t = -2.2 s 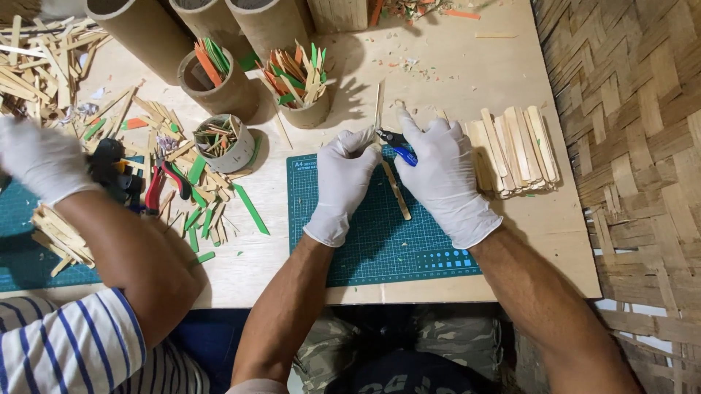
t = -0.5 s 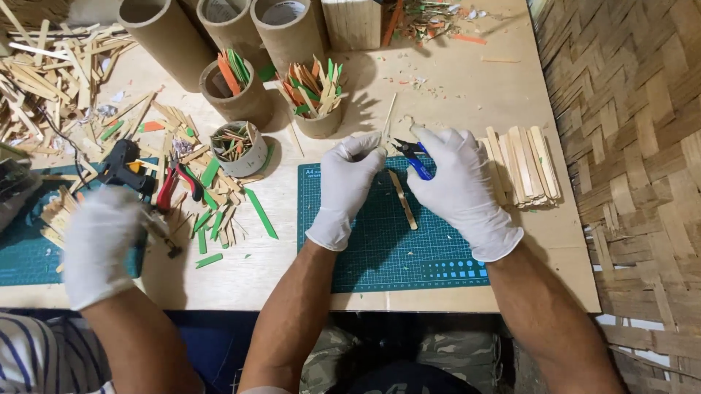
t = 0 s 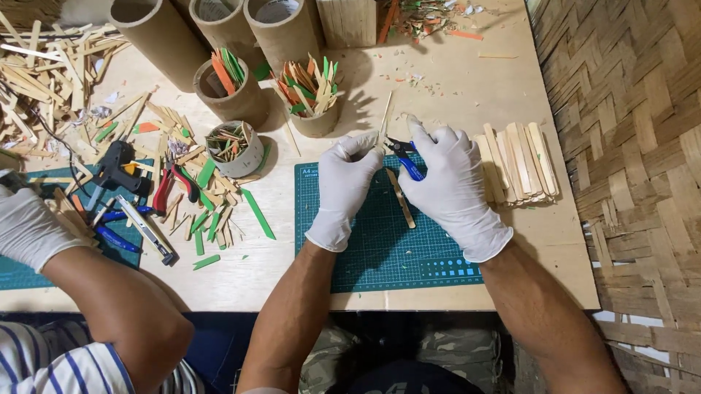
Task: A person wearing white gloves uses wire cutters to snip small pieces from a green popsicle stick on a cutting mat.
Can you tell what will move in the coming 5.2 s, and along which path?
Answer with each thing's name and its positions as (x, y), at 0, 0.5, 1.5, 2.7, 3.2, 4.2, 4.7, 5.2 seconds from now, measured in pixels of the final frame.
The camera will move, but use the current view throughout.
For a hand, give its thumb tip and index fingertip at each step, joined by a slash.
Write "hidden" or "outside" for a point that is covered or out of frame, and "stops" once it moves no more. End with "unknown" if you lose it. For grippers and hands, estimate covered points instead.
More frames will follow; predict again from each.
blue-handled wire cutters: (406, 158) (405, 155) (418, 172) (417, 156) (409, 164) (417, 162) (420, 177) (429, 192)
wooden popsicle stick: (383, 124) (388, 125) (402, 154) (395, 133) (392, 129) (409, 139) (404, 156) (403, 165)
left hand: (384, 153)/(386, 140) (388, 156)/(392, 147) (386, 165)/(395, 155) (383, 157)/(388, 143) (389, 157)/(394, 144) (393, 167)/(403, 157) (393, 168)/(402, 158) (404, 175)/(409, 167)
right hand: (406, 170)/(410, 121) (406, 167)/(407, 118) (408, 189)/(411, 206) (409, 168)/(414, 140) (407, 172)/(412, 135) (416, 169)/(429, 173) (421, 201)/(403, 212) (419, 219)/(444, 213)

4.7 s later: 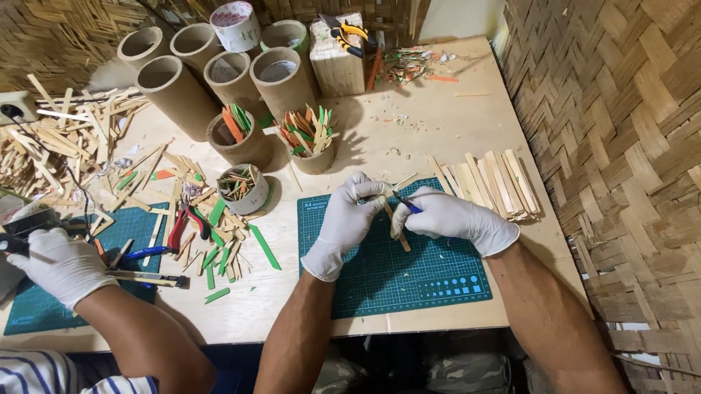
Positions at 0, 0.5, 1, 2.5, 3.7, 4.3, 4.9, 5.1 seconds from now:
blue-handled wire cutters: (409, 205) (417, 217) (416, 205) (403, 187) (412, 173) (397, 187) (435, 174) (448, 165)
wooden popsicle stick: (394, 187) (394, 195) (370, 162) (383, 165) (373, 169) (352, 174) (353, 174) (361, 170)
left hand: (385, 199)/(392, 189) (395, 205)/(399, 197) (367, 186)/(371, 179) (372, 190)/(378, 175) (377, 193)/(381, 182) (374, 178)/(372, 172) (373, 182)/(371, 180) (378, 175)/(376, 167)
right hand: (411, 226)/(396, 238) (410, 242)/(432, 235) (399, 229)/(409, 202) (394, 200)/(394, 182) (395, 184)/(406, 164) (399, 193)/(399, 171) (415, 191)/(412, 178) (443, 144)/(424, 151)

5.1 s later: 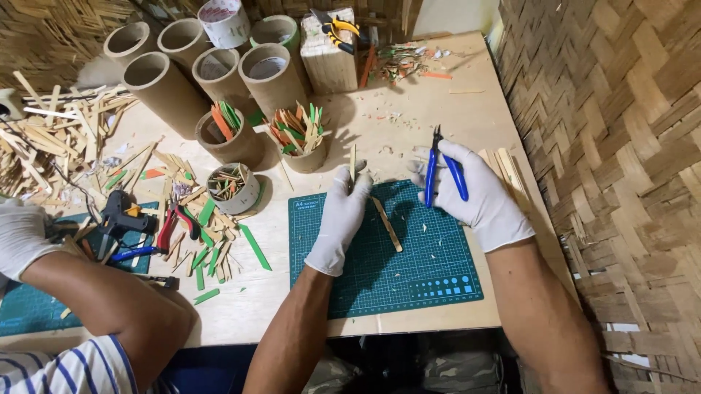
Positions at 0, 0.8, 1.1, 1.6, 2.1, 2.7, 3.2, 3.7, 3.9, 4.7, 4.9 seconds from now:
blue-handled wire cutters: (440, 164) (383, 192) (379, 193) (379, 195) (377, 193) (391, 193) (380, 193) (377, 193) (382, 187) (396, 192) (390, 193)
wooden popsicle stick: (353, 169) (346, 162) (346, 161) (346, 162) (344, 161) (362, 175) (353, 163) (348, 159) (349, 160) (375, 182) (374, 184)
left hand: (370, 174)/(369, 165) (365, 171)/(360, 155) (374, 183)/(360, 149) (369, 181)/(357, 145) (365, 181)/(359, 146) (364, 200)/(373, 160) (365, 190)/(365, 149) (366, 185)/(361, 145) (367, 186)/(360, 145) (346, 197)/(374, 178) (344, 195)/(375, 177)
right hand: (436, 142)/(417, 149) (376, 196)/(375, 170) (375, 196)/(374, 173) (376, 194)/(377, 175) (377, 192)/(376, 182) (388, 207)/(381, 201) (373, 196)/(376, 174) (379, 197)/(379, 177) (382, 187)/(380, 173) (392, 203)/(388, 184) (388, 206)/(383, 195)

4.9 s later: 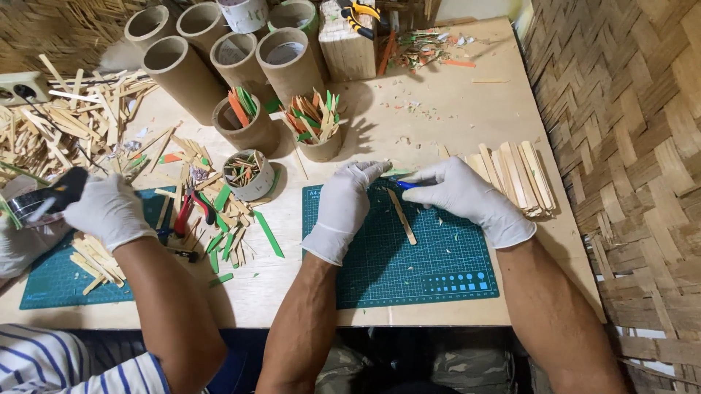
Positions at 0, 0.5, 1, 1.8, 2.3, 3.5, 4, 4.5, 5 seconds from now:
wooden popsicle stick: (389, 175) (351, 142) (369, 152) (376, 159) (385, 168) (370, 148) (375, 150) (376, 151) (387, 164)
left hand: (358, 186)/(391, 167) (349, 162)/(353, 138) (389, 170)/(379, 140) (387, 180)/(387, 153) (390, 188)/(396, 164) (394, 171)/(378, 146) (398, 174)/(386, 139) (392, 177)/(387, 140) (381, 176)/(398, 161)
right hand: (403, 198)/(398, 186) (406, 186)/(409, 155) (394, 186)/(393, 160) (404, 173)/(401, 163) (402, 187)/(398, 170) (401, 197)/(403, 152) (397, 192)/(405, 153) (414, 178)/(407, 158) (400, 190)/(394, 177)

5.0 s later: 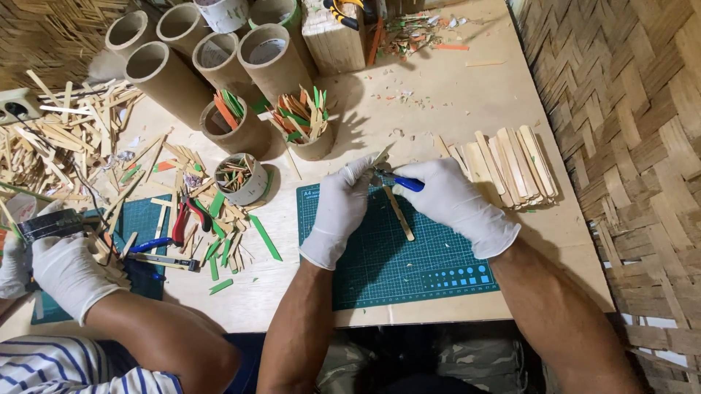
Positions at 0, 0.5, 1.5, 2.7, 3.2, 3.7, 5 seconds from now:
blue-handled wire cutters: (401, 181) (407, 181) (394, 171) (408, 178) (394, 176) (392, 183) (423, 160)
wooden popsicle stick: (378, 159) (352, 159) (373, 154) (363, 153) (357, 152) (360, 159) (363, 164)
popsicle stick with one green side: (400, 214) (400, 214) (400, 214) (400, 214) (400, 214) (400, 214) (397, 167)
left hand: (373, 171)/(389, 154) (349, 160)/(365, 152) (377, 168)/(379, 147) (361, 170)/(374, 158) (377, 162)/(371, 158) (378, 165)/(374, 162) (365, 151)/(366, 149)
right hand: (394, 184)/(387, 171) (384, 196)/(392, 203) (394, 180)/(398, 133) (396, 204)/(403, 167) (396, 186)/(393, 157) (402, 190)/(396, 156) (405, 174)/(408, 158)

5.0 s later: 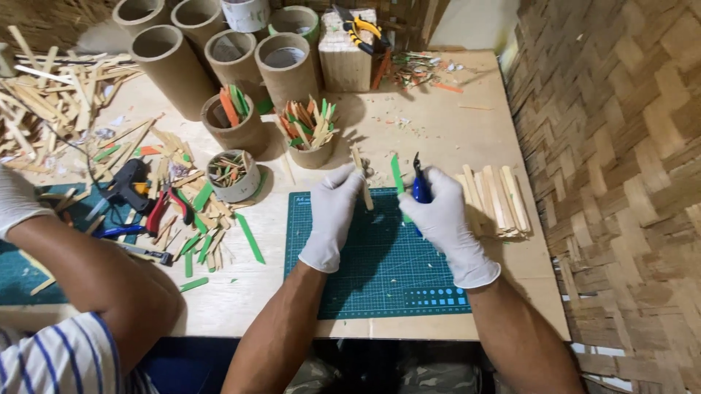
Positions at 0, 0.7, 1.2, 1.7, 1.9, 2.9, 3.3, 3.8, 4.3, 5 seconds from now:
blue-handled wire cutters: (421, 184) (407, 190) (404, 190) (411, 186) (413, 186) (406, 192) (421, 179) (418, 189) (418, 189) (431, 175)
wooden popsicle stick: (363, 180) (386, 184) (381, 177) (385, 178) (391, 180) (386, 185) (381, 186) (387, 189) stops
popsicle stick with one green side: (400, 186) (384, 181) (378, 179) (384, 182) (387, 184) stops
left hand: (367, 167)/(367, 165) (397, 187)/(389, 171) (398, 187)/(390, 175) (394, 183)/(390, 177) (397, 187)/(393, 175) (397, 195)/(390, 183) (390, 192)/(389, 182) (394, 197)/(398, 184) (396, 198)/(401, 182) (391, 182)/(394, 174)
right hand: (402, 194)/(407, 179) (392, 199)/(397, 188) (384, 199)/(389, 185) (393, 194)/(397, 179) (395, 196)/(399, 182) (389, 203)/(396, 194) (405, 186)/(401, 172) (391, 187)/(397, 173) (389, 193)/(396, 177) (398, 177)/(411, 164)

